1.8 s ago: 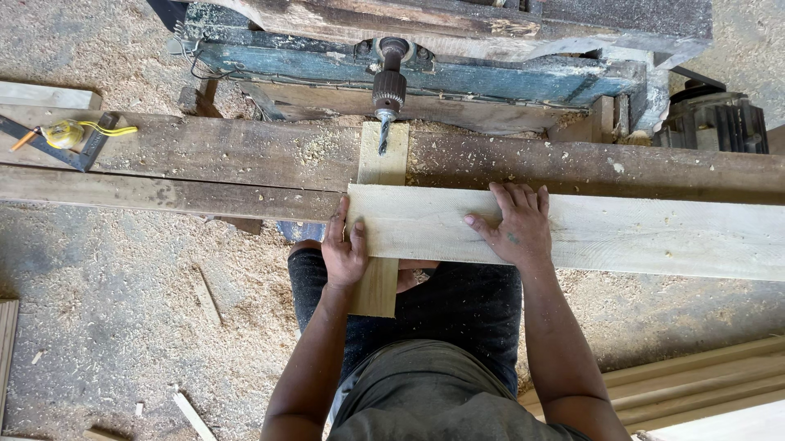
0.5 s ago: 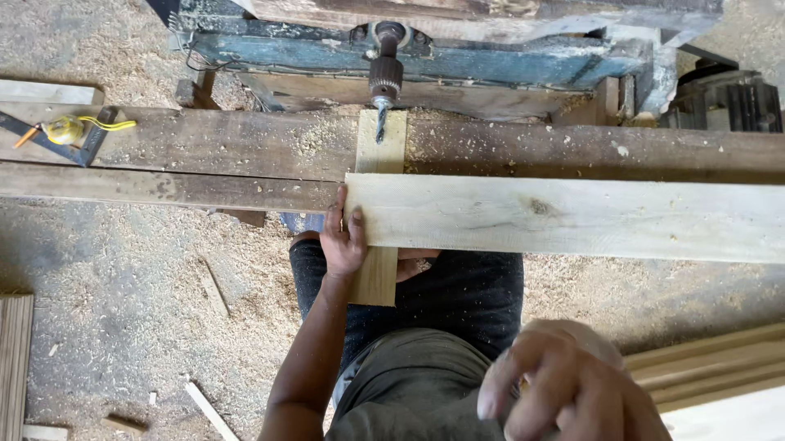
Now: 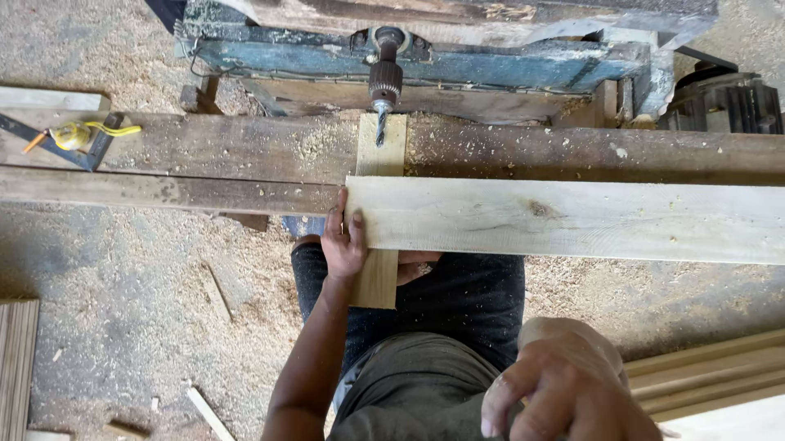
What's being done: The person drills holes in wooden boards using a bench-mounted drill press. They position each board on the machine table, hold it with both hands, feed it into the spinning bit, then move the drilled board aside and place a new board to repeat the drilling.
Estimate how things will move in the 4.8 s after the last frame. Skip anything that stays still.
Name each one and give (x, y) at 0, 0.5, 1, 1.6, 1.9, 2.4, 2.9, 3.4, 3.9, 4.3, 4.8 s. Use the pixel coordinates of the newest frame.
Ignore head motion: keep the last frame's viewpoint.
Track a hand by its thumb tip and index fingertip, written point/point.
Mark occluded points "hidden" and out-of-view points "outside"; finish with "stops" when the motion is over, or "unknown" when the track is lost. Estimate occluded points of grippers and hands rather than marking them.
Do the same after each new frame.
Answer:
right hand: outside outside/(529, 429) (475, 211)/(505, 171) (486, 203)/(508, 179) (461, 263)/(500, 186) (466, 247)/(494, 186) (462, 230)/(494, 189) stops

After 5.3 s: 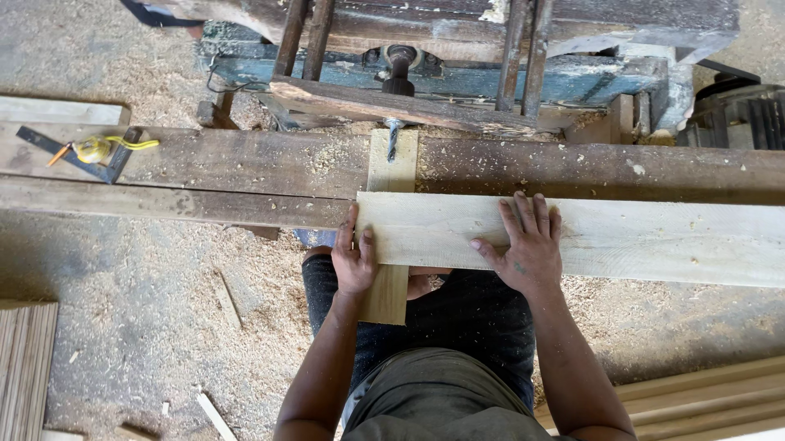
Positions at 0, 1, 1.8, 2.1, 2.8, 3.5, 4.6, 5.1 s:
long pale wooden board: (573, 238) (559, 237) (570, 237) (570, 236) (571, 235) (593, 237) stops

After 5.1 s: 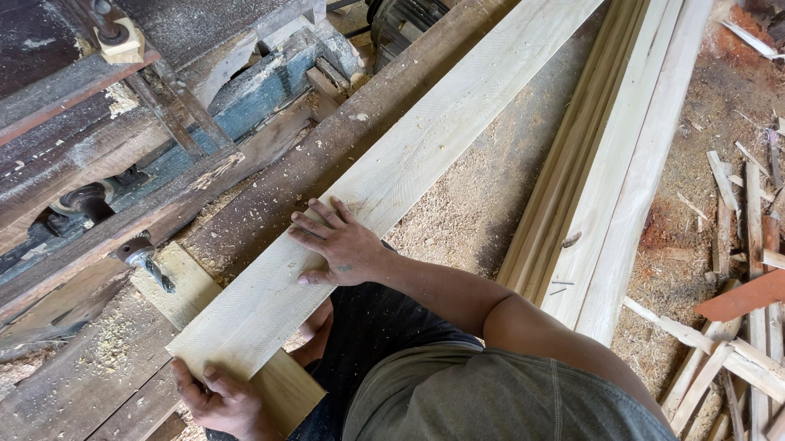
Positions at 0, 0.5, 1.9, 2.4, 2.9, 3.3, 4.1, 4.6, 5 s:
long pale wooden board: (377, 185) (378, 184) (372, 190) (352, 220) (348, 217) stops
right hand: (303, 282)/(294, 230) (304, 284)/(294, 230) (308, 272)/(298, 226) (303, 268)/(295, 219) (305, 265)/(299, 219) (306, 266)/(299, 217) (308, 263)/(303, 215) stops

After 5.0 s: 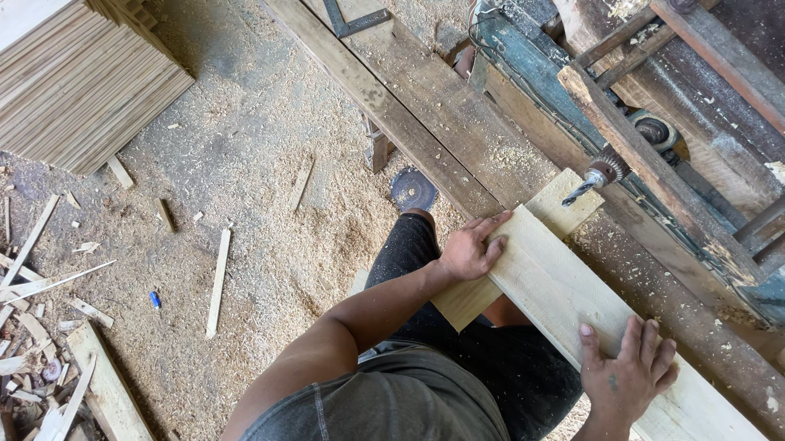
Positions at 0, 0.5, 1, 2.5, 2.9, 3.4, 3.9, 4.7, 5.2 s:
long pale wooden board: (669, 396) (668, 394) (681, 407) (662, 395) (663, 397) (670, 396) (664, 395) (675, 396) (681, 408)

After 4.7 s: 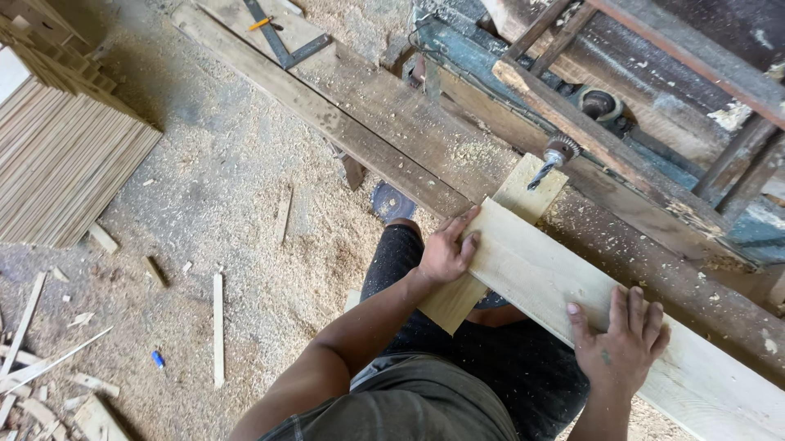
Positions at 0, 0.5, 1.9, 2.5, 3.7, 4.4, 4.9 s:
long pale wooden board: (669, 358) (677, 369) (668, 360) (655, 350) (668, 354) (673, 372) (688, 384)
left hand: (474, 235)/(474, 206) (476, 232)/(478, 210) (476, 232)/(476, 204) (479, 231)/(477, 206) (503, 236)/(493, 190) (505, 244)/(500, 207) (504, 244)/(499, 209)
right hand: (570, 308)/(619, 288) (571, 309)/(622, 293) (572, 299)/(619, 278) (553, 245)/(592, 201) (516, 268)/(558, 236) (512, 330)/(551, 269) (532, 347)/(588, 284)

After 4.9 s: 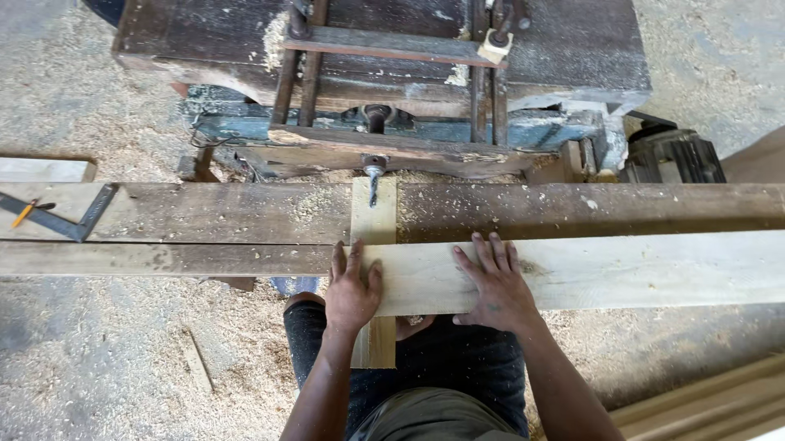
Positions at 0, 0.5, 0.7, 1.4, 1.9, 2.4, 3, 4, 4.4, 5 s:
long pale wooden board: (558, 273) (560, 272) (560, 272) (559, 272) (559, 270) (587, 276) (575, 273) (571, 273) (556, 275) (571, 274)

